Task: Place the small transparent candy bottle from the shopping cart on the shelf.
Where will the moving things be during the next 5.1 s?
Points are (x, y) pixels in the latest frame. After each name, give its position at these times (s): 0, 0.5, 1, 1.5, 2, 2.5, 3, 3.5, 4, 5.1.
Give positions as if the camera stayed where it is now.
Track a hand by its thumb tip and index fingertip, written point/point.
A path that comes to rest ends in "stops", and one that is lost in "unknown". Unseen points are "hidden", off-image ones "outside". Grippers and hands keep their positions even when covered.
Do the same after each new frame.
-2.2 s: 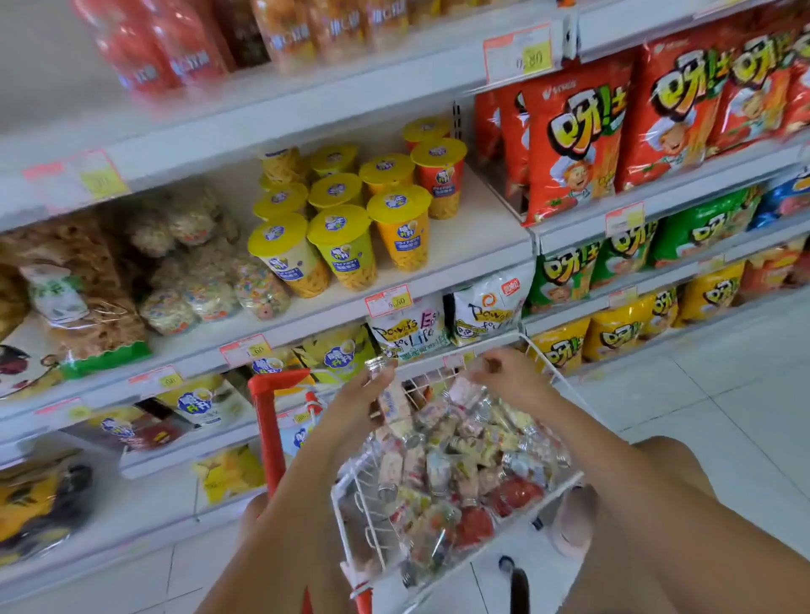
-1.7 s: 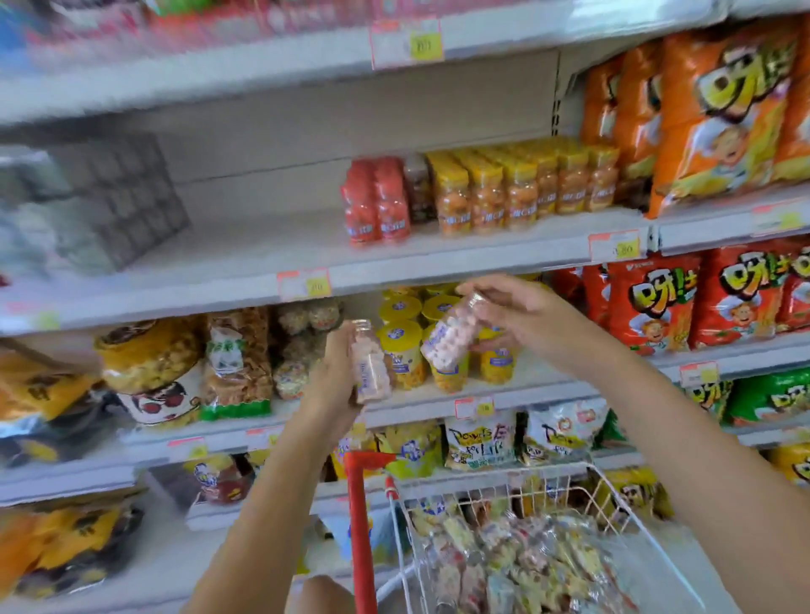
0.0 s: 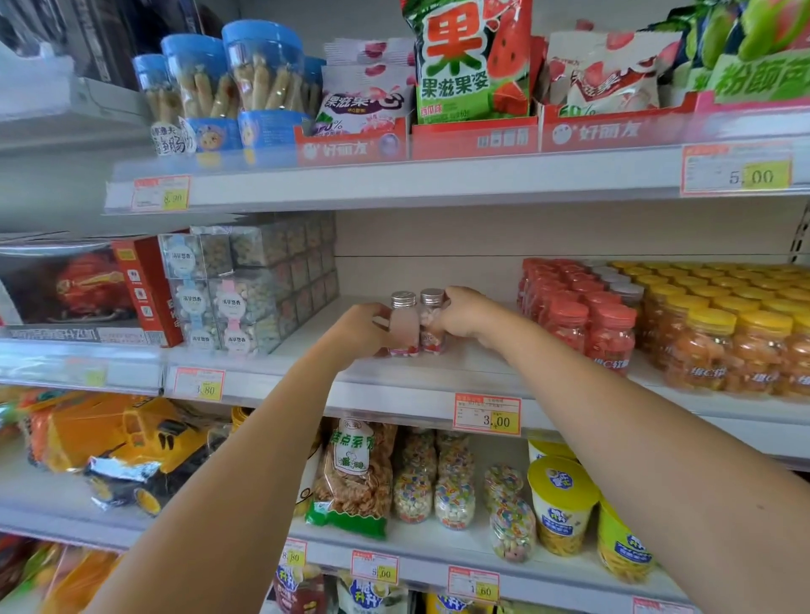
small clear bottle of pink candy: (404, 324) (400, 307) (404, 287) (406, 283) stops
small clear bottle of pink candy: (433, 320) (426, 306) (425, 286) (426, 283) stops
small clear bottle of yellow candy: hidden hidden hidden hidden hidden hidden hidden outside outside (375, 332)
small clear bottle of yellow candy: hidden hidden hidden hidden hidden hidden hidden hidden outside (506, 324)
left hand: (405, 342)/(398, 322) (407, 325)/(399, 310) (403, 293)/(393, 294) (405, 296)/(390, 301) (389, 320)/(389, 336) outside outside outside outside (368, 301)/(380, 311)
right hand: (428, 332)/(428, 315) (430, 320)/(431, 314) (431, 292)/(442, 292) (433, 293)/(450, 291) (423, 293)/(427, 296) (711, 608)/outside outside outside outside (490, 304)/(481, 308)

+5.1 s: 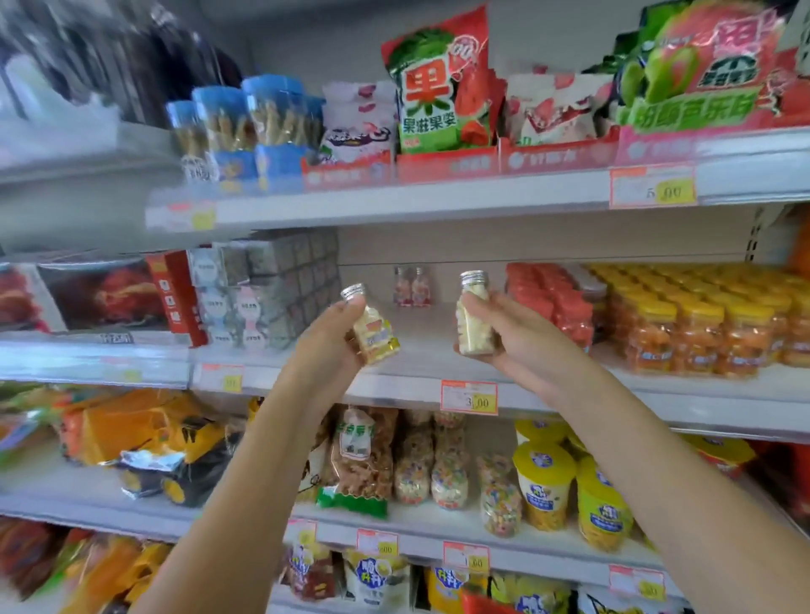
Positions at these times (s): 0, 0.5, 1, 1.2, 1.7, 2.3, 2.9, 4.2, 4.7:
small clear bottle of yellow candy: (370, 325) (363, 316) (365, 318) (366, 318) (369, 317) (356, 300) (357, 291) (376, 285) (378, 285)
small clear bottle of yellow candy: (475, 315) (409, 324) (410, 326) (417, 321) (406, 316) (379, 301) (377, 292) (396, 287) (396, 287)
left hand: (363, 300)/(373, 308) (369, 296)/(363, 297) (372, 319)/(367, 304) (376, 321)/(367, 306) (374, 326)/(366, 310) (361, 311)/(358, 304) (360, 289)/(351, 285) (392, 304)/(374, 296) (392, 306)/(376, 301)
right hand: (462, 299)/(454, 302) (397, 311)/(396, 303) (383, 314)/(388, 304) (392, 314)/(404, 297) (388, 325)/(395, 289) (383, 318)/(381, 309) (401, 285)/(402, 282) (418, 298)/(447, 283) (421, 298)/(452, 286)

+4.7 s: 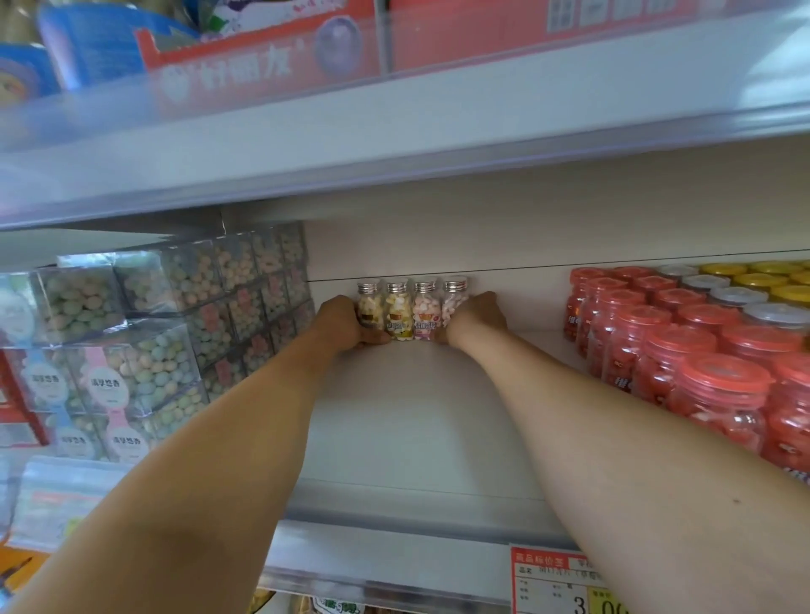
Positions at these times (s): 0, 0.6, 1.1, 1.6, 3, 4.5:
small clear bottle of blue and white candy: hidden hidden hidden hidden outside (317, 350)
left hand: (392, 341)/(367, 332) (411, 399)/(371, 503) unknown
right hand: (434, 327)/(480, 306) (492, 381)/(503, 390) unknown

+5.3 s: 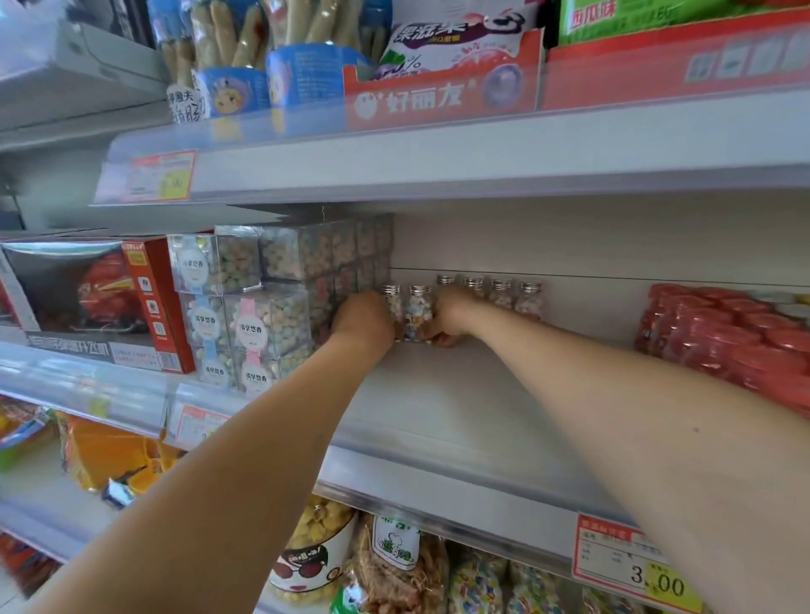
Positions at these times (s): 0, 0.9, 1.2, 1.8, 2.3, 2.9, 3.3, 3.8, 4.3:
small clear bottle of yellow candy: (445, 282) (445, 282) (445, 282) (445, 282) (444, 306) (446, 301) stops
small clear bottle of blue and white candy: (392, 310) (388, 296) (392, 293) (397, 291) (398, 289) (398, 287) (397, 294) stops
small clear bottle of blue and white candy: (418, 314) (413, 303) (416, 300) (421, 297) (422, 298) (421, 303) (421, 296) stops
left hand: (376, 306)/(374, 313) (393, 317)/(379, 312) (393, 314)/(379, 306) (396, 307)/(390, 307) (414, 307)/(395, 312) (400, 308)/(396, 314) (441, 311)/(423, 329) (469, 323)/(469, 324) (475, 321)/(465, 317)
right hand: (419, 341)/(431, 326) (421, 324)/(428, 319) (430, 321)/(435, 321) (429, 320)/(425, 308) (443, 280)/(431, 278) (425, 269)/(418, 264) (502, 265)/(524, 230) (509, 325)/(563, 303) (501, 324)/(541, 298)

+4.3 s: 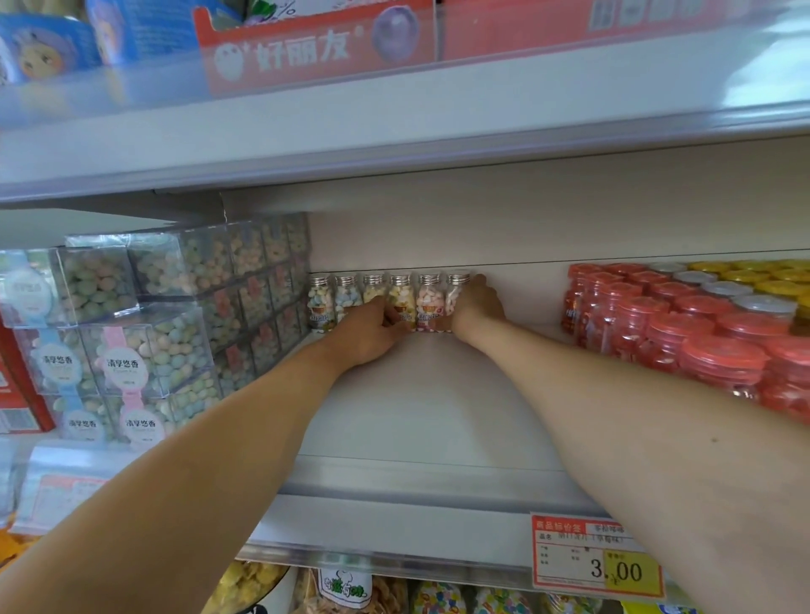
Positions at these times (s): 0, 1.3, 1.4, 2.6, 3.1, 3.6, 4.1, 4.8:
red-lidded jar of red candy: hidden hidden hidden outside outside hidden (613, 354) (570, 361)
left hand: (408, 320)/(397, 317) outside outside unknown
right hand: (435, 320)/(471, 289) outside outside outside outside unknown

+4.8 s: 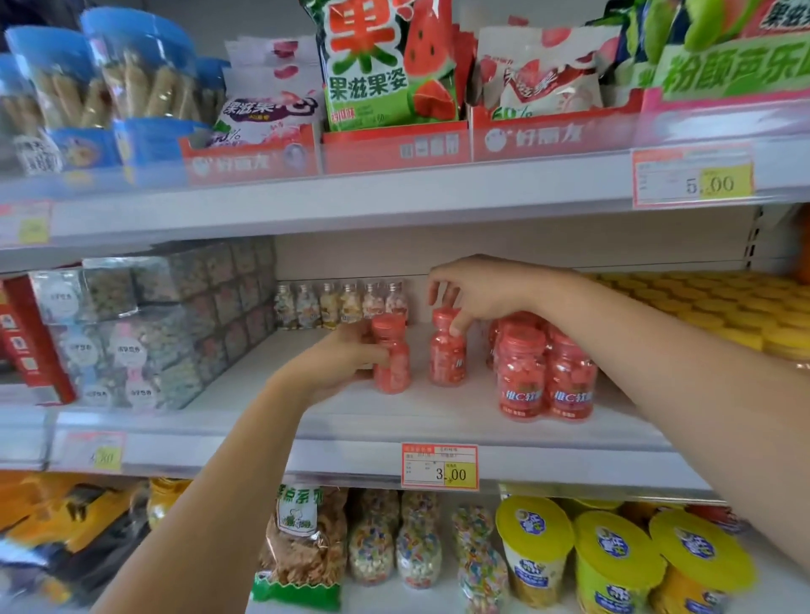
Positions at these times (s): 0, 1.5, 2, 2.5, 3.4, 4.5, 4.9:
red-lidded jar of red candy: (390, 353) (444, 316) (451, 308) (457, 301) hidden hidden hidden
red-lidded jar of red candy: (448, 347) (467, 327) (468, 315) (467, 311) (480, 317) hidden hidden
left hand: (400, 365)/(404, 339) (441, 352)/(440, 340) unknown
right hand: (450, 337)/(427, 306) (462, 318)/(452, 296) (466, 307)/(458, 286) (457, 305)/(459, 285) (470, 291)/(486, 296) outside outside

